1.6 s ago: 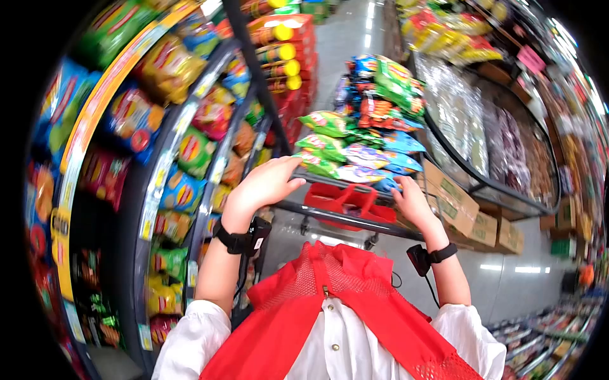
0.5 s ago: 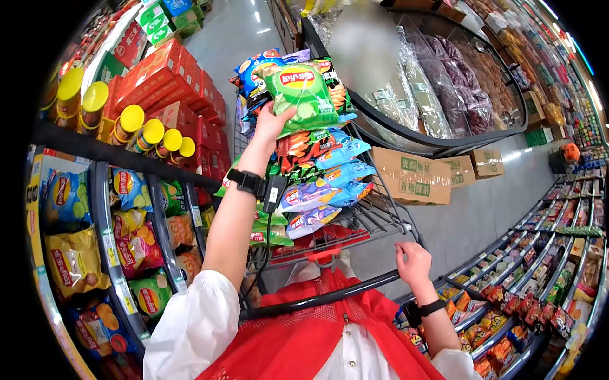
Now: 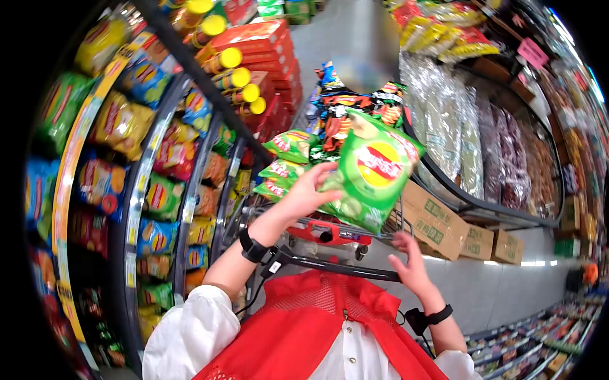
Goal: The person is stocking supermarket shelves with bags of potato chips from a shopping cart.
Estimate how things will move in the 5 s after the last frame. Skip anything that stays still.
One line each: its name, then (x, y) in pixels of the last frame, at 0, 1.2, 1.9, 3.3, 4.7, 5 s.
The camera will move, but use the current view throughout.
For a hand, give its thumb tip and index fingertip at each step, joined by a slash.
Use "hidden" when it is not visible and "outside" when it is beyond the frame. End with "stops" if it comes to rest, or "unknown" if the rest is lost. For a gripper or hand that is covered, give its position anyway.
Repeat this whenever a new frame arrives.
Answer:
green Lay's chip bag: (374, 171) (143, 343) (128, 331) (209, 221) (95, 263) (97, 266)
left hand: (341, 191)/(337, 162) (176, 333)/(159, 315) (170, 330)/(156, 314) (220, 240)/(226, 231) (83, 266)/(84, 261) (84, 272)/(88, 267)
right hand: (391, 256)/(398, 232) (130, 288)/(125, 279) (102, 298)/(101, 294) (258, 244)/(261, 219) (119, 285)/(109, 272) (120, 286)/(110, 273)

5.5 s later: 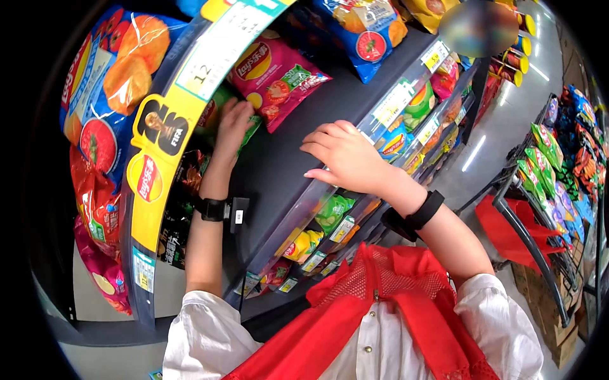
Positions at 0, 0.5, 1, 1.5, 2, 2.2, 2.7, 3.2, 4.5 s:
green Lay's chip bag: (547, 144) (547, 144) (547, 144) (547, 144) (547, 144) (547, 144) (549, 146) (536, 142) (538, 136)
magenta Lay's chip bag: (277, 80) (271, 61) (278, 60) stops
left hand: (248, 100)/(241, 97) (269, 72)/(239, 69) (280, 60)/(273, 58) (251, 107)/(252, 100) (276, 131)/(287, 120) (382, 153)/(386, 150) (558, 142)/(559, 137) (548, 129)/(548, 128) (550, 119)/(549, 116)
right hand: (312, 170)/(308, 145) (315, 171)/(313, 149) (314, 171)/(313, 150) (312, 170)/(311, 150) (413, 191)/(410, 156) (549, 194)/(558, 171) (590, 256)/(592, 249) (589, 289)/(591, 284) (586, 292)/(588, 287)

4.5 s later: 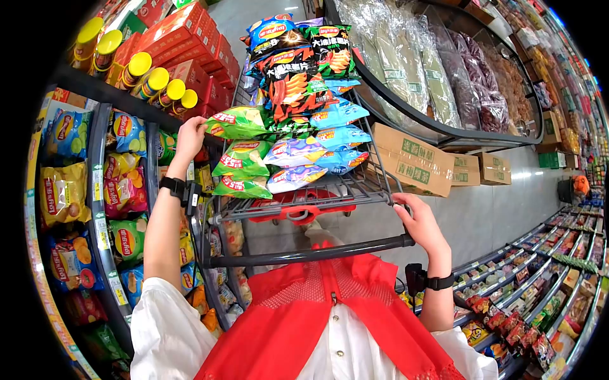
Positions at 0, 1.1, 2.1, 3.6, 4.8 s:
green Lay's chip bag: (237, 123) (164, 278) (180, 369) (182, 358) (139, 334)
left hand: (205, 123)/(203, 120) (127, 330)/(122, 313) outside outside/(186, 378) outside
right hand: (397, 206)/(397, 195) (202, 301)/(144, 249) outside outside outside/(149, 367)

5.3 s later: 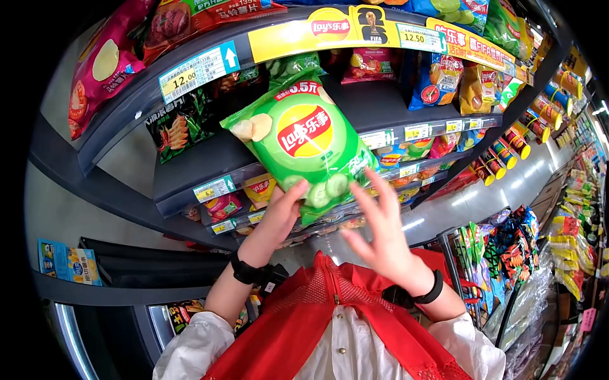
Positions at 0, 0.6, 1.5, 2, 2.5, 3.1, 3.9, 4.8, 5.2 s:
green Lay's chip bag: (304, 142) (329, 158) (347, 175) (352, 173) (302, 106) (303, 77) (302, 77) (305, 67) (305, 67)
left hand: (304, 179)/(308, 161) (309, 208)/(309, 183) (315, 226)/(301, 178) (320, 224)/(317, 192) (282, 149)/(288, 139) (298, 85)/(290, 79) (282, 94)/(274, 83) (453, 218)/(456, 214) (482, 248)/(495, 240)
right hand: (347, 229)/(354, 182) (349, 195)/(360, 164) (351, 100)/(352, 103) (351, 93)/(352, 93) (332, 134)/(358, 109) (323, 87)/(331, 69) (335, 64)/(333, 61) (494, 273)/(494, 271) (505, 334)/(505, 333)

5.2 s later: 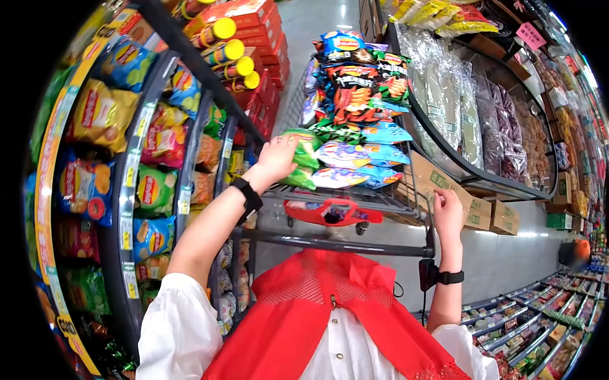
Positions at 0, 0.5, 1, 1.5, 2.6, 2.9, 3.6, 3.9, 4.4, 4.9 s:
green Lay's chip bag: (301, 148) (297, 136) (276, 157) (176, 261) (161, 351) (157, 348) (155, 348) (140, 345) (116, 326) (136, 332)
left hand: (293, 162)/(296, 136) (294, 136)/(301, 129) (255, 181)/(268, 171) (141, 327)/(111, 320) (154, 345)/(145, 337) (151, 345)/(141, 336) (136, 352)/(133, 340) (130, 360)/(127, 348) (153, 351)/(145, 339) (166, 352)/(152, 343)
right hand: (437, 193)/(437, 189) (427, 177)/(428, 170) (390, 165)/(391, 150) (191, 234)/(186, 219) (136, 350)/(134, 345) (129, 339)/(129, 335) (115, 310)/(118, 308) (164, 343)/(150, 325) (138, 334)/(130, 319) (101, 324)/(98, 314)

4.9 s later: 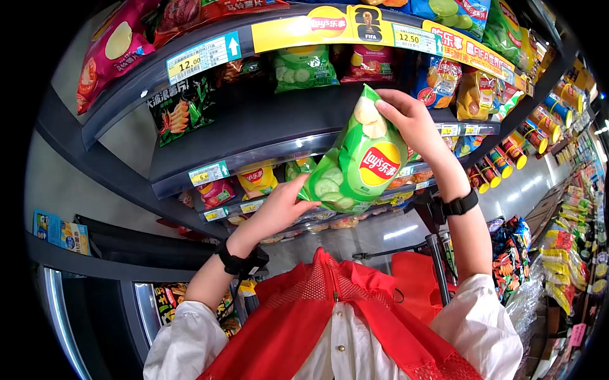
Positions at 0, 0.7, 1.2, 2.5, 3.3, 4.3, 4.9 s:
green Lay's chip bag: (362, 160) (365, 164) (338, 138) (321, 135) (320, 137) (333, 166) (318, 74)
left hand: (317, 200)/(316, 174) (291, 183)/(287, 186) (303, 186)/(308, 175) (262, 168)/(265, 173) (272, 162)/(272, 165) (325, 176)/(314, 154) (296, 57)/(290, 50)
right hand: (376, 102)/(374, 96) (407, 105)/(403, 108) (402, 63)/(392, 64) (383, 125)/(379, 138) (376, 100)/(379, 106) (356, 108)/(362, 100) (335, 87)/(354, 64)

